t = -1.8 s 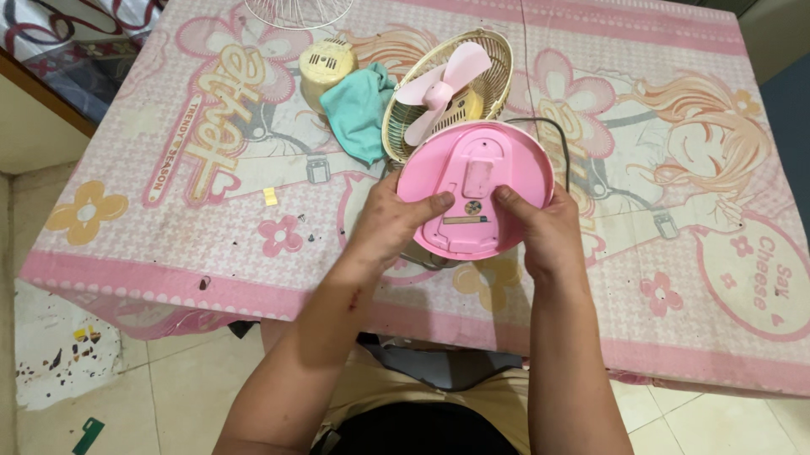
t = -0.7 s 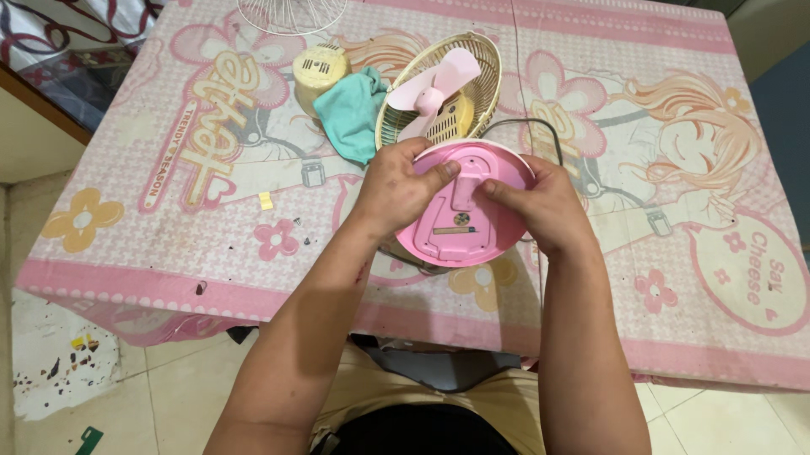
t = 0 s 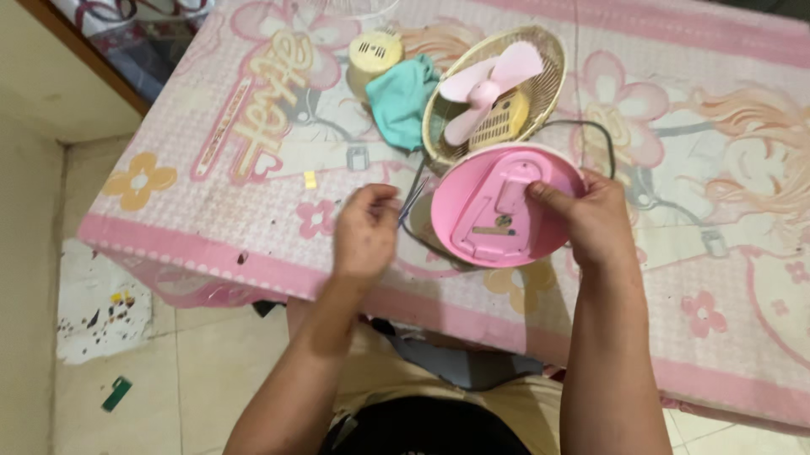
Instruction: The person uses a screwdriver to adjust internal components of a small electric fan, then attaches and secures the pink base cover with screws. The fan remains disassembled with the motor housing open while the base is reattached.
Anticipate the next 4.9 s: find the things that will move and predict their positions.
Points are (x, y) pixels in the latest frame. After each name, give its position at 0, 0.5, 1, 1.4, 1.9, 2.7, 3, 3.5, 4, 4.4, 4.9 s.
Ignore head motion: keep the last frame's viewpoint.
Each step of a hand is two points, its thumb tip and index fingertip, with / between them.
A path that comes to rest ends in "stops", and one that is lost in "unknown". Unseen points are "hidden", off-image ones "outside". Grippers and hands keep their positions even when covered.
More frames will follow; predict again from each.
small electric fan with pink base: (508, 203) (500, 209) (498, 210) (503, 211) (501, 209) (499, 208) (499, 208) (502, 208) (501, 207) (487, 204) (489, 204)
blue-handled screwdriver: (413, 202) (413, 202) (413, 202) (413, 202) (413, 202) (413, 202) (413, 202) (413, 202) (413, 202) (403, 195) (396, 189)
left hand: (394, 199)/(394, 188) (347, 225)/(350, 221) (460, 200)/(460, 190) (502, 184)/(505, 176) (496, 178)/(490, 170) (494, 182)/(501, 165) (503, 179)/(498, 163) (502, 182)/(498, 166) (498, 180)/(502, 159) (393, 196)/(396, 185) (386, 209)/(372, 210)
right hand: (534, 188)/(538, 176) (525, 195)/(529, 184) (515, 196)/(519, 187) (512, 196)/(515, 186) (506, 194)/(513, 186) (504, 191)/(511, 186) (506, 190)/(512, 184) (508, 189)/(512, 182) (505, 188)/(511, 182) (510, 186)/(515, 180) (511, 185)/(517, 178)

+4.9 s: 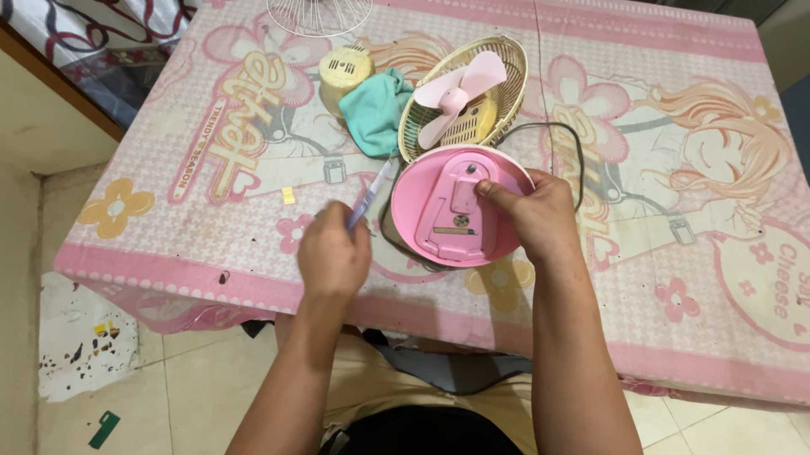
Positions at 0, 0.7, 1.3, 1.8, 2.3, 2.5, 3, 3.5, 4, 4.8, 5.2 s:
blue-handled screwdriver: (368, 197) (435, 214) (439, 207) (451, 196) (448, 203) (439, 227) (439, 208) (438, 203) (438, 203) (426, 219) (432, 200)
small metal screw: (471, 168) (471, 169) (472, 170) (468, 168) (464, 171) (462, 172) (456, 169) stops
left hand: (363, 218)/(350, 219) (426, 231)/(418, 220) (430, 224)/(422, 215) (440, 231)/(443, 209) (441, 239)/(450, 210) (449, 245)/(430, 205) (426, 251)/(424, 218) (426, 247)/(430, 203) (435, 240)/(441, 211) (431, 228)/(418, 195) (421, 238)/(430, 203)
right hand: (481, 187)/(487, 180) (479, 185)/(484, 180) (476, 186)/(482, 181) (474, 184)/(481, 177) (469, 185)/(477, 180) (468, 185)/(477, 181) (464, 184)/(474, 180) stops

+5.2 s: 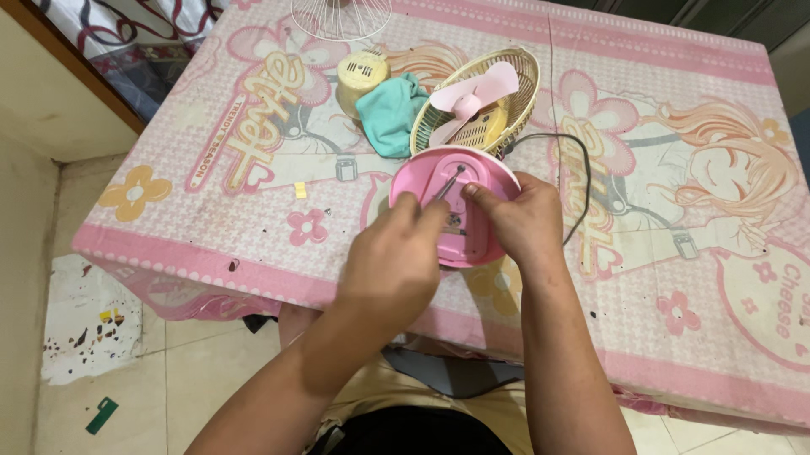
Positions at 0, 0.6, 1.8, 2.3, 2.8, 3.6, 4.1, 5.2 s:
blue-handled screwdriver: (440, 195) (434, 193) (424, 206) (437, 193) (408, 223) (407, 227) (442, 195) (432, 208)
small metal screw: (461, 168) (452, 172) (460, 175) (449, 180) (448, 182) (451, 181) (456, 183) (457, 182)
left hand: (428, 233)/(438, 200) (413, 237)/(413, 198) (411, 231)/(430, 199) (407, 243)/(414, 199) (408, 223)/(424, 203) (413, 213)/(431, 207) (409, 237)/(418, 199) (426, 223)/(432, 199)
right hand: (468, 189)/(479, 187) (460, 196)/(472, 187) (462, 190)/(467, 162) (453, 197)/(456, 186) (453, 195)/(457, 184) (453, 196)/(457, 186) (456, 198)/(460, 187) (461, 198)/(462, 190)

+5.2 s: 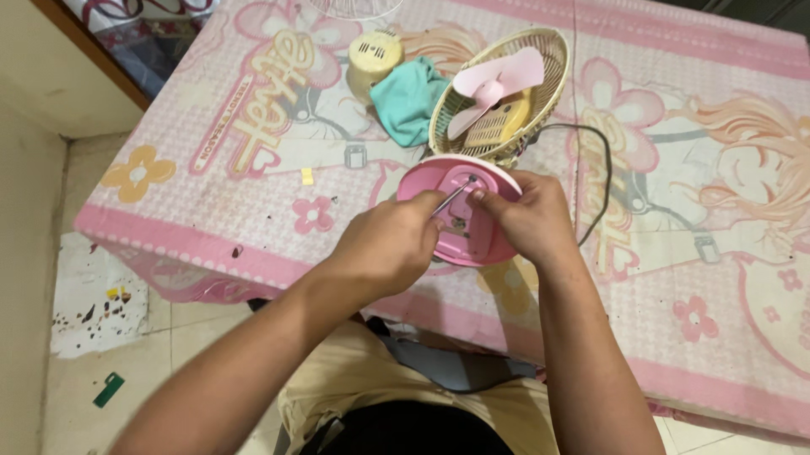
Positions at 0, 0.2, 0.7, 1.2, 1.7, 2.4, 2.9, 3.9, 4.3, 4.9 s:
small electric fan with pink base: (462, 210) (462, 211) (463, 211) (462, 208) (479, 199) (489, 188) (491, 183) (496, 178) stops
blue-handled screwdriver: (444, 205) (395, 215) (369, 209) (370, 210) (415, 230) (426, 213) (439, 215) (447, 220) (453, 220) (445, 221)
small metal screw: (472, 178) (473, 178) (475, 181) (469, 176) (495, 162) (502, 146) (506, 139) (510, 132) stops
left hand: (438, 221)/(444, 196) (405, 226)/(407, 204) (373, 224)/(370, 209) (380, 217)/(376, 213) (429, 242)/(425, 236) (441, 227)/(432, 224) (441, 224)/(432, 213) (440, 228)/(440, 215) (435, 234)/(448, 213) (444, 225)/(437, 214)
right hand: (474, 194)/(475, 186) (474, 194)/(475, 187) (480, 199)/(485, 191) (489, 241)/(498, 203) (492, 232)/(495, 221) (497, 217)/(501, 221) (502, 212)/(504, 218) (506, 206)/(508, 209) stops

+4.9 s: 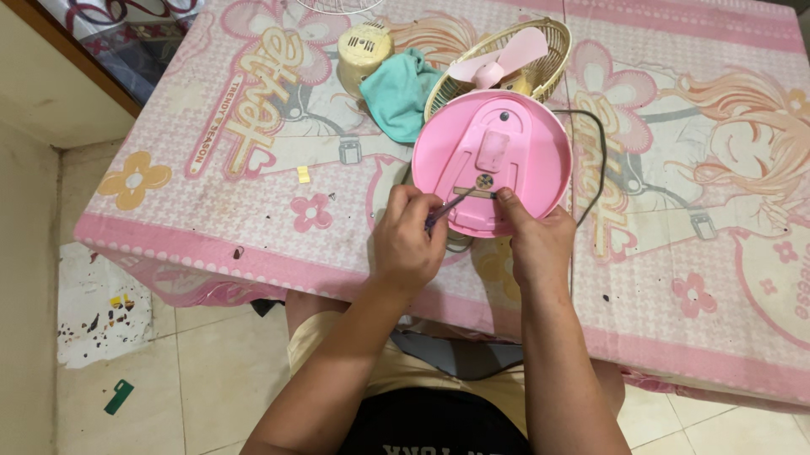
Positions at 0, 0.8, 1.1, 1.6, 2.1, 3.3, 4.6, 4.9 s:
small electric fan with pink base: (491, 163) (485, 165) (488, 162) (486, 162) (482, 164) (466, 171) (446, 188) (448, 185)
blue-handled screwdriver: (444, 210) (448, 209) (424, 212) (399, 245) (404, 239) (402, 236) (395, 251) (395, 251)
small metal screw: (504, 116) (495, 119) (499, 116) (492, 115) (487, 116) (461, 126) (435, 149) (441, 146)
small metal screw: hidden hidden (442, 206) (438, 208) (435, 209) (430, 216) (419, 225) (419, 223)
left hand: (443, 214)/(436, 204) (439, 217)/(436, 208) (430, 222)/(421, 203) (393, 259)/(394, 227) (394, 254)/(395, 235) (392, 244)/(390, 229) (390, 269)/(398, 267) (388, 269)/(399, 254)
right hand: (504, 190)/(507, 193) (499, 192)/(502, 197) (502, 191)/(504, 195) (499, 191)/(505, 186) (496, 191)/(501, 189) (482, 196)/(493, 196) (437, 241)/(442, 231) (441, 230)/(444, 219)

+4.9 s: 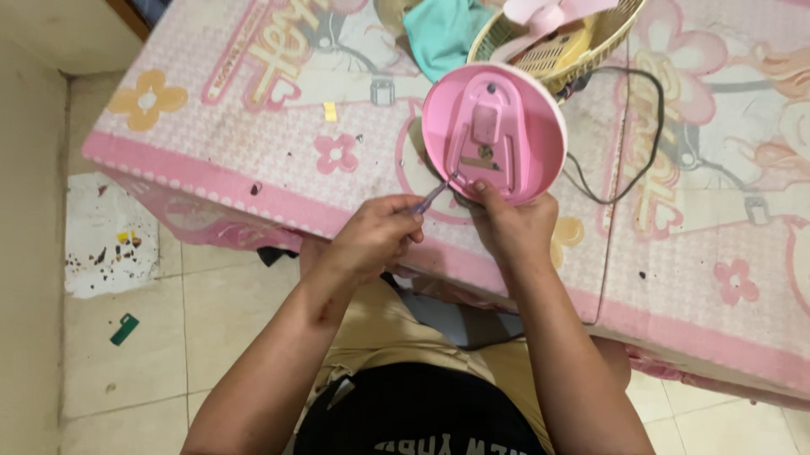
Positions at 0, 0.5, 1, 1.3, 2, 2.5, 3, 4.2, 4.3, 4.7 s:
blue-handled screwdriver: (425, 203) (429, 203) (431, 196) (413, 221) (428, 207) (430, 209) (416, 219) (423, 203) (429, 195) (415, 216)
left hand: (417, 221)/(428, 207) (418, 206)/(423, 205) (421, 228)/(416, 208) (419, 210)/(433, 195) (427, 224)/(423, 194) (425, 213)/(439, 205) (421, 215)/(434, 204) (421, 206)/(439, 215) stops

